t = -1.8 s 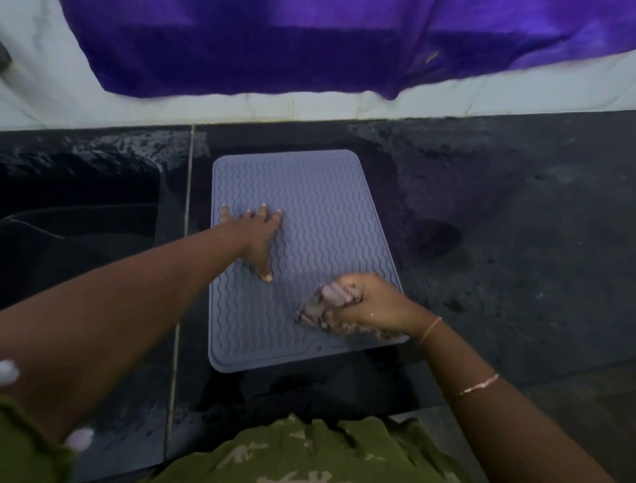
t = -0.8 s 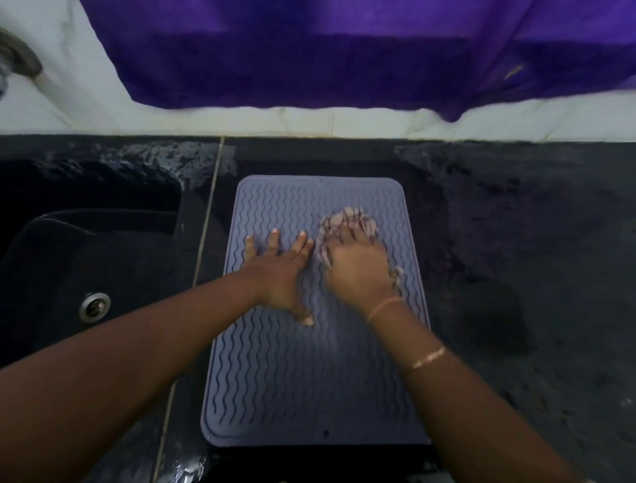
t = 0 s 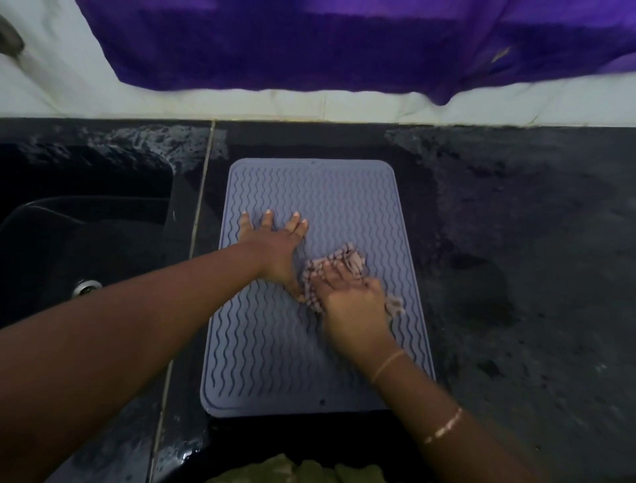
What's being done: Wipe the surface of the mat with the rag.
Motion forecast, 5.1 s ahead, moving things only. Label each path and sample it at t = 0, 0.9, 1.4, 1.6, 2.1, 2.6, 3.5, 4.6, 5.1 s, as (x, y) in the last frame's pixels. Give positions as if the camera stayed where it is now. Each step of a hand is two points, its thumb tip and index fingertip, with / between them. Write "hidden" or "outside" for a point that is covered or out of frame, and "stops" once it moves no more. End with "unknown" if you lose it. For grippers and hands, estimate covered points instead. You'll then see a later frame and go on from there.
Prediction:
pink plaid rag: (341, 276) (347, 336) (348, 327) (354, 381) (369, 230) (337, 189) (355, 201) (371, 344) (374, 312)
left hand: (308, 297)/(304, 215) (306, 299)/(303, 216) (305, 297)/(302, 214) (305, 297)/(302, 214) (303, 298)/(315, 214) (306, 298)/(319, 213) stops
right hand: (325, 320)/(318, 286) (325, 350)/(321, 333) (339, 363)/(322, 338) (365, 414)/(330, 389) (369, 217)/(363, 208) (321, 138)/(337, 135) (340, 200)/(338, 174) (357, 375)/(356, 345) (353, 308)/(342, 294)

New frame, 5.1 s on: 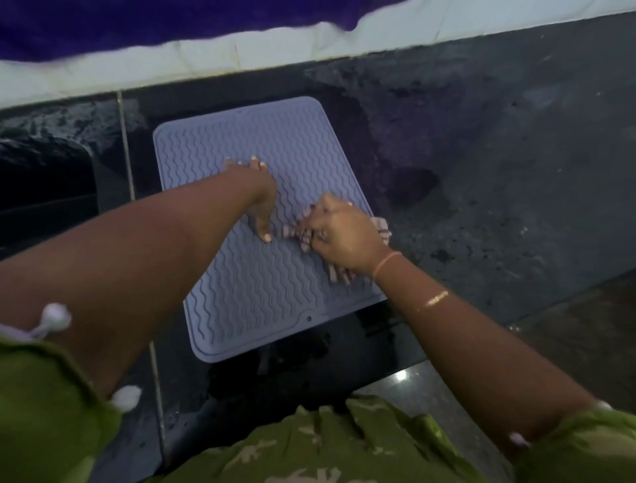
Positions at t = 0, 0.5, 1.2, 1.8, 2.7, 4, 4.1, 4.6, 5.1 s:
pink plaid rag: (336, 241) (379, 285) (308, 133) (308, 129) (331, 226) (333, 219) (344, 251) (390, 315) (338, 163)
left hand: (267, 242)/(261, 162) (265, 242)/(260, 162) (263, 238)/(277, 166) (299, 233)/(277, 162) (295, 237)/(273, 161) (296, 238)/(272, 165) (297, 238)/(273, 163) (296, 237)/(272, 165) (295, 236)/(285, 162)
right hand: (315, 239)/(302, 229) (352, 281)/(345, 276) (326, 84)/(333, 70) (287, 133)/(283, 108) (333, 266)/(331, 226) (323, 211)/(313, 190) (330, 240)/(315, 219) (358, 306)/(357, 302) (342, 137)/(332, 128)

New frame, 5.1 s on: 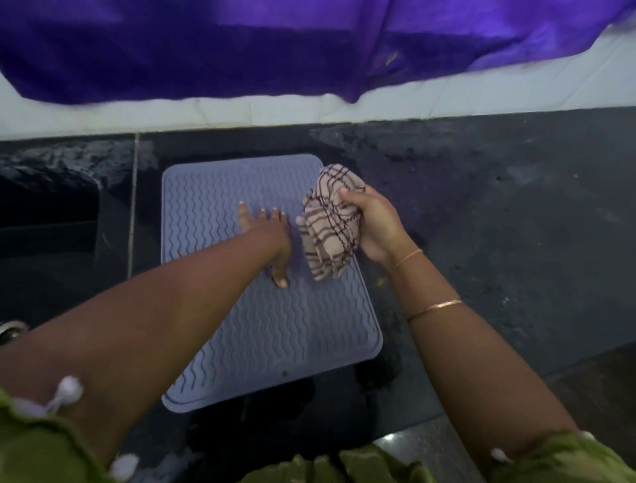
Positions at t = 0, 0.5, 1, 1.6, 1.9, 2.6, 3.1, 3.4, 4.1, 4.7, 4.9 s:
pink plaid rag: (330, 222) (309, 201) (306, 178) (311, 185) (334, 258) (351, 293) (341, 283) (344, 319) (333, 332) (323, 313) (351, 374)
left hand: (283, 285)/(282, 212) (281, 285)/(284, 212) (276, 279)/(282, 209) (280, 284)/(286, 212) (280, 287)/(281, 208) (281, 287)/(280, 208) (284, 283)/(301, 249) (285, 286)/(301, 246) (287, 311)/(301, 246) stops
right hand: (336, 199)/(328, 189) (283, 164)/(303, 155) (300, 172)/(302, 155) (310, 172)/(304, 160) (337, 290)/(341, 260) (344, 278)/(340, 264) (342, 260)/(346, 244) (347, 351)/(351, 327) (332, 346)/(337, 327) (326, 323)/(331, 300) (337, 341)/(342, 331)

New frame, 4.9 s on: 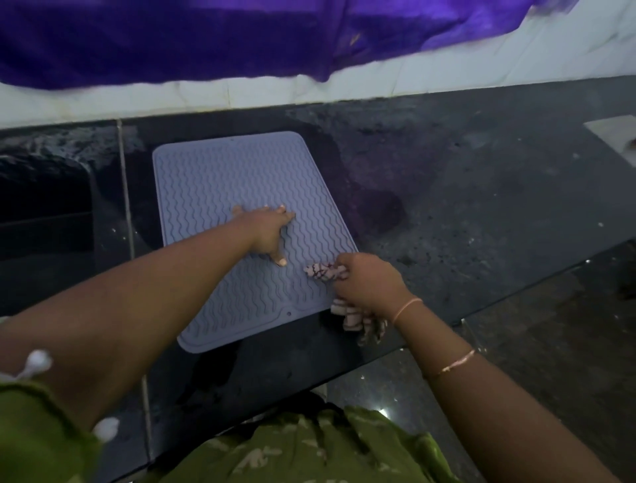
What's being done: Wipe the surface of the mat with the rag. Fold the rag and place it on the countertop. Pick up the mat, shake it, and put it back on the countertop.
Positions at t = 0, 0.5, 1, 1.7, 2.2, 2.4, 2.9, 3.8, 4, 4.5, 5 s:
gray ribbed silicone mat: (255, 231) (255, 231) (255, 231) (255, 231) (255, 231) (255, 231) (255, 231) (255, 231) (259, 228) (251, 211) (230, 99)
pink plaid rag: (350, 301) (327, 228) (309, 197) (347, 202) (395, 190) (397, 200) (390, 207) stops
left hand: (286, 265)/(290, 211) (307, 170)/(345, 216) (304, 174)/(303, 168) (333, 201)/(319, 164) (380, 181)/(374, 176) (384, 182)/(373, 180) (382, 207)/(380, 194) (267, 332)/(259, 302) (267, 329)/(262, 301) (254, 270)/(249, 266) (122, 12)/(134, 10)
right hand: (334, 279)/(337, 273) (309, 207)/(328, 178) (339, 208)/(341, 155) (365, 195)/(352, 169) (403, 171)/(407, 169) (404, 168)/(404, 174) (395, 197)/(390, 185) (285, 325)/(273, 288) (283, 322)/(273, 290) (290, 277)/(268, 244) (300, 24)/(276, 23)

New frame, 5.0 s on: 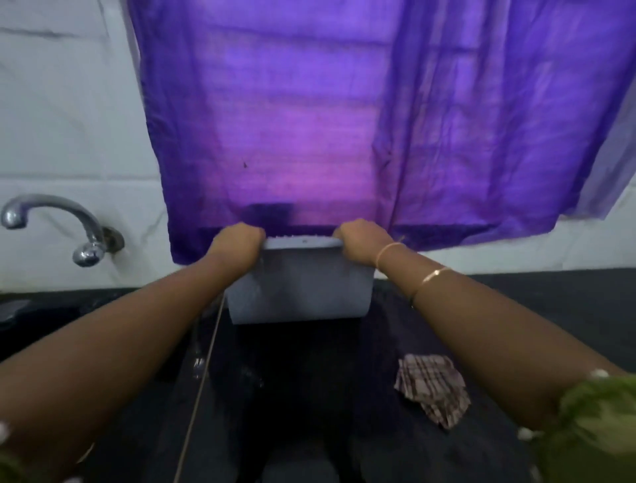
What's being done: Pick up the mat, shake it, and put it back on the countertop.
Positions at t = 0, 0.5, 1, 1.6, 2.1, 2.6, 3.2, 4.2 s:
gray ribbed silicone mat: (301, 279) (298, 202) (291, 231) (309, 232) (305, 206) (301, 274) (312, 234) (306, 372)
left hand: (248, 244)/(255, 241) (228, 116)/(231, 110) (232, 154)/(235, 149) (246, 171)/(256, 154) (248, 129)/(255, 118) (248, 171)/(256, 177) (248, 192)/(260, 187) (252, 463)/(271, 417)
right hand: (347, 247)/(333, 244) (351, 119)/(338, 114) (347, 162)/(333, 157) (358, 161)/(344, 148) (359, 144)/(349, 122) (344, 171)/(358, 177) (340, 195)/(345, 193) (359, 452)/(346, 433)

